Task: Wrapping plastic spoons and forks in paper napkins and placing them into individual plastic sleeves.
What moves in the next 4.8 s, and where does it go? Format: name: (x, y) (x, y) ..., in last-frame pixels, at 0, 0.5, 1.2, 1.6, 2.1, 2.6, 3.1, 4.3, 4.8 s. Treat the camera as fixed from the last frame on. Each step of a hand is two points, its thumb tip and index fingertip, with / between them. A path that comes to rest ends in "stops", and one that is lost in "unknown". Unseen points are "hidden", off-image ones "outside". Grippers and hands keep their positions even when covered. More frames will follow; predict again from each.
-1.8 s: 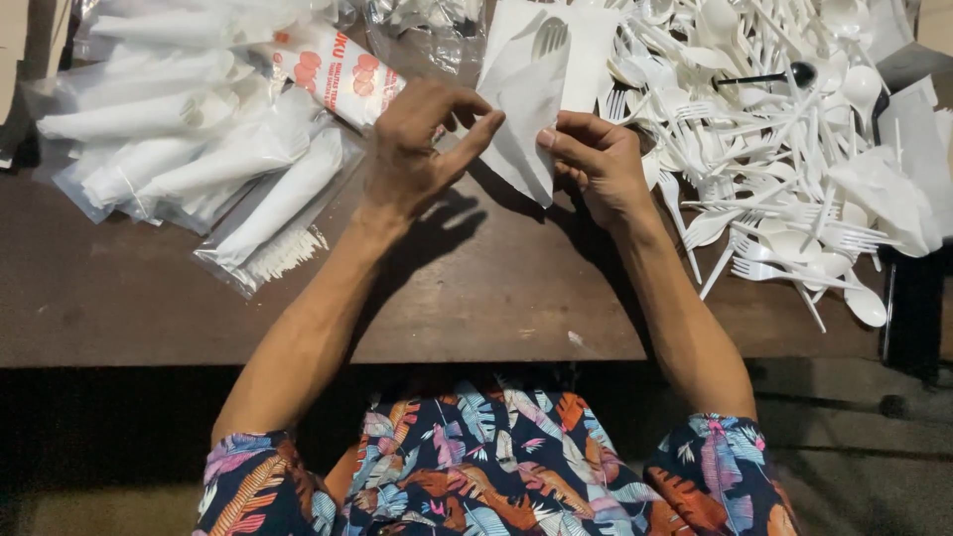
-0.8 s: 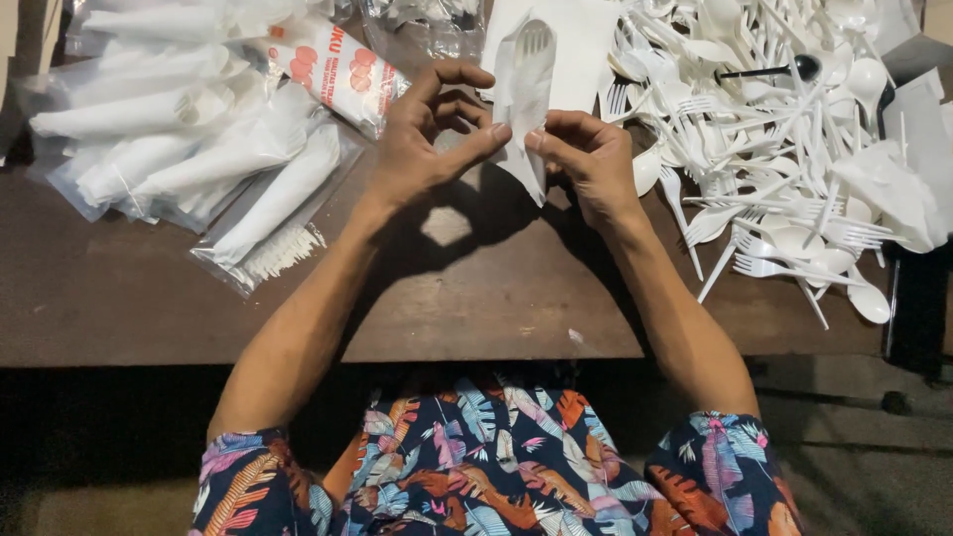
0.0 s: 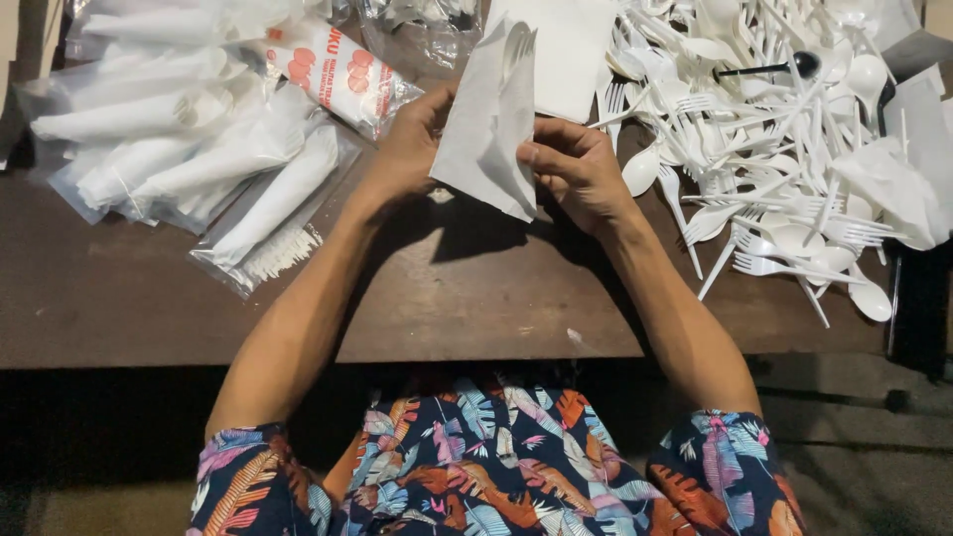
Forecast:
plastic spoon and fork in white napkin: (503, 119) (508, 126) (499, 119) (494, 109) (495, 112) (493, 117) (503, 118) (539, 110) (534, 174)
left hand: (489, 144)/(489, 89) (503, 144)/(507, 109) (493, 112)/(497, 113) (497, 113)/(493, 125) (505, 127)/(497, 111) (510, 132)/(498, 108) (517, 142)/(491, 93) (518, 142)/(521, 136) (499, 188)/(496, 185)
right hand: (523, 152)/(520, 132) (513, 162)/(511, 136) (561, 109)/(513, 136) (525, 127)/(522, 155) (509, 146)/(526, 115) (502, 160)/(501, 129) (498, 158)/(495, 144) (532, 124)/(534, 125) (551, 166)/(558, 154)

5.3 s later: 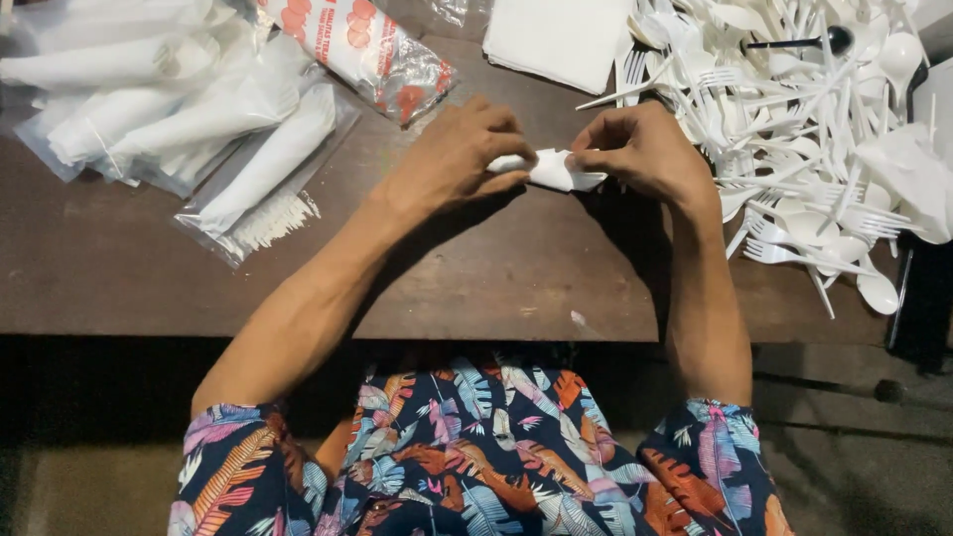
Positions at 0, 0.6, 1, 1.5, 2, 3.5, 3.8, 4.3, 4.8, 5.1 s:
clear plastic sleeve: hidden hidden hidden hidden hidden (435, 10) outside outside (497, 137) (487, 140)
red-printed pack of plastic sleeves: (345, 33) (345, 33) (377, 61) (375, 82) (354, 11) outside outside (318, 4) stops
left hand: (530, 179)/(531, 163) (534, 185)/(528, 154) (417, 27)/(403, 12) (396, 27)/outside (410, 76)/outside (362, 42)/(374, 0) (353, 44)/(366, 8) (487, 44)/outside (518, 106)/(510, 49) (507, 96)/(502, 81)
right hand: (568, 164)/(577, 159) (566, 126)/(569, 118) (547, 79)/(546, 66) (437, 117)/(422, 79) outside (430, 15)/(438, 9) outside outside (519, 77)/(526, 63) (500, 125)/(503, 94)

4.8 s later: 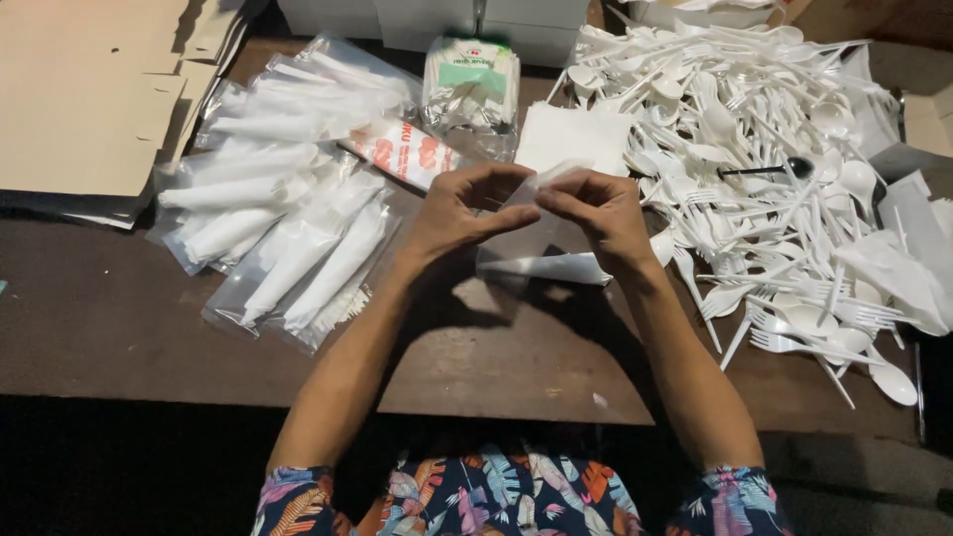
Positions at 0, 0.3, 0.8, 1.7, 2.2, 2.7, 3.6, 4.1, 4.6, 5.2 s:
clear plastic sleeve: (521, 238) (513, 240) (486, 223) (483, 238) (501, 212) (504, 226) (507, 222) (494, 216) (489, 203) (483, 203)
left hand: (537, 216)/(530, 178) (528, 209)/(525, 199) (508, 195)/(502, 183) (515, 208)/(515, 188) (494, 255)/(507, 179) (480, 275)/(510, 188) (525, 260)/(539, 186) (509, 239)/(512, 194) (496, 228)/(497, 176) (497, 229)/(493, 184)
right hand: (538, 195)/(543, 186) (524, 230)/(525, 207) (604, 177)/(589, 162) (544, 226)/(556, 202) (576, 203)/(562, 193) (552, 244)/(550, 199) (528, 236)/(527, 203) (590, 190)/(591, 176) (560, 264)/(553, 244) (551, 273)/(551, 261)

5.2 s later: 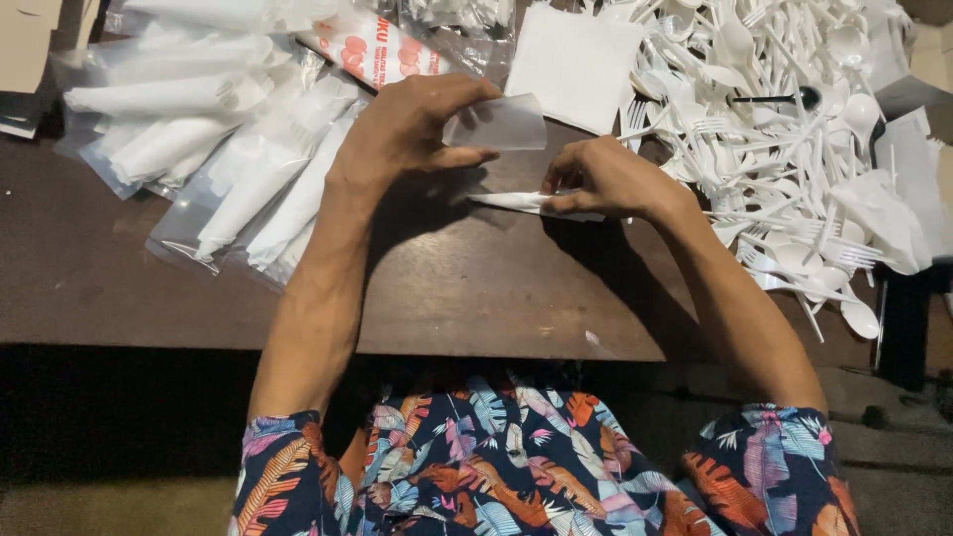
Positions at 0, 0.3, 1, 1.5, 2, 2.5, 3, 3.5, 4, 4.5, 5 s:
plastic spoon and fork in white napkin: (536, 204) (539, 199) (529, 180) (617, 118) (596, 130) (552, 143) (554, 144) (597, 111) (565, 114) (527, 136) (496, 164)
clear plastic sleeve: (481, 125) (485, 125) (485, 130) (481, 128) (480, 136) (464, 164) (475, 167) (483, 160) (497, 159) (502, 163) (490, 166)
left hand: (495, 157)/(495, 102) (495, 159)/(496, 108) (496, 162)/(497, 109) (494, 164)/(492, 117) (495, 172)/(499, 120) (521, 178)/(529, 128) (528, 163)/(536, 146) (529, 146)/(536, 123) (535, 151)/(541, 111) (538, 147)/(544, 97) (541, 139)/(535, 84)
right hand: (548, 209)/(549, 196) (546, 209)/(549, 192) (550, 192)/(549, 177) (635, 124)/(637, 112) (623, 129)/(613, 126) (594, 144)/(568, 139) (584, 146)/(562, 131) (627, 119)/(663, 55) (589, 105)/(607, 83) (569, 115)/(579, 83) (555, 104)/(568, 97)

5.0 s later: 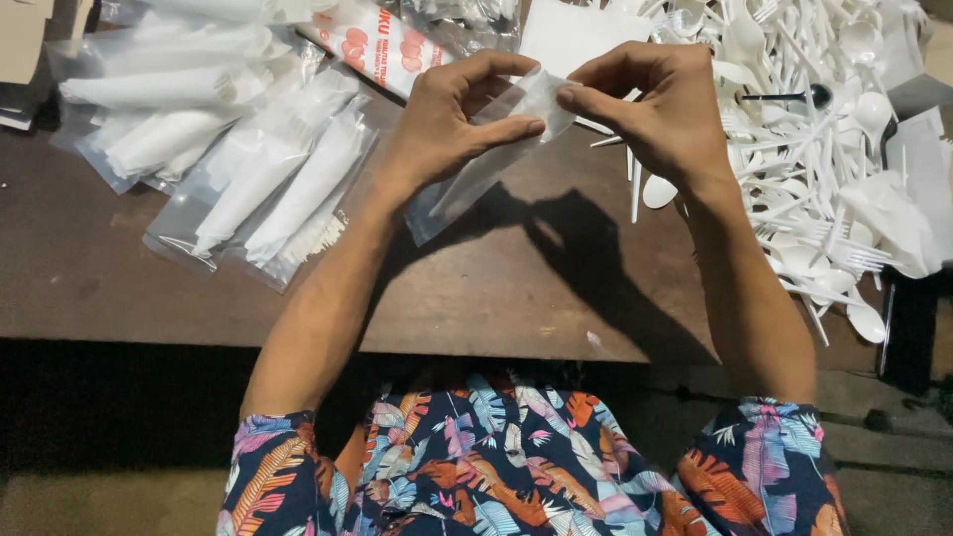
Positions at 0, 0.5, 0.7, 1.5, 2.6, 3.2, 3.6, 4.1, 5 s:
plastic spoon and fork in white napkin: (494, 155) (482, 163) (495, 150) (494, 129) (396, 23) (412, 38) (420, 39) (444, 77) (528, 35)
clear plastic sleeve: (488, 156) (478, 163) (495, 148) (491, 129) (382, 7) (407, 24) (413, 28) (442, 69) (530, 27)
left hand: (541, 129)/(536, 72) (537, 122)/(531, 71) (540, 122)/(533, 77) (517, 131)/(514, 94) outside (422, 11)/outside (429, 20)/outside (469, 64)/(443, 15) (549, 44)/outside
right hand: (556, 93)/(570, 86) (539, 117)/(538, 112) (539, 142)/(550, 115) (581, 83)/(595, 69) (477, 12)/outside (465, 12)/(475, 24) (471, 13)/(477, 16) outside outside

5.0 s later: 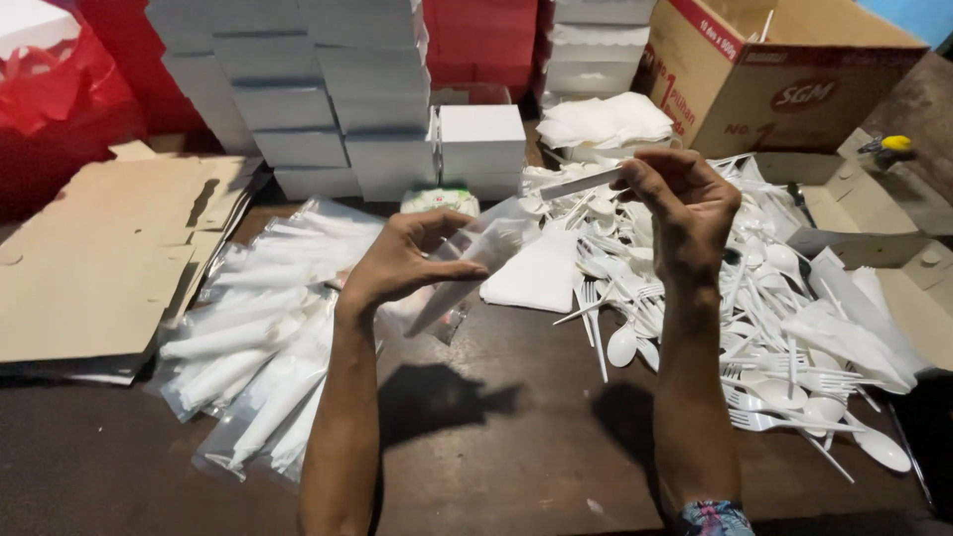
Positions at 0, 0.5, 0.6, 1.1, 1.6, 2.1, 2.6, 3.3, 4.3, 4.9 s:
plastic spoon and fork in white napkin: (469, 272) (469, 292) (469, 296) (476, 305) (476, 307) (478, 307) (492, 287) (495, 284) (484, 269) hidden
clear plastic sleeve: (469, 268) (466, 282) (465, 287) (475, 295) (475, 294) (478, 293) (488, 281) (490, 276) (482, 263) (594, 207)
paper-wrapped toothpick: (584, 183) (560, 203) (551, 215) (503, 244) (488, 258) (488, 263) hidden hidden hidden hidden
left hand: (482, 276)/(484, 227) (491, 289)/(497, 250) (489, 289)/(497, 249) (507, 299)/(508, 245) (509, 298)/(506, 243) (512, 291)/(508, 239) (521, 275)/(507, 232) (509, 280)/(496, 257) (466, 268)/(457, 245) (467, 308)/(456, 292)
right hand: (626, 164)/(640, 153) (598, 180)/(606, 171) (590, 188)/(599, 177) (521, 221)/(539, 210) (521, 234)/(523, 222) (503, 264)/(492, 251) (511, 231)/(519, 208) (537, 221)/(542, 210) (542, 254)/(546, 240) (632, 205)/(632, 207)

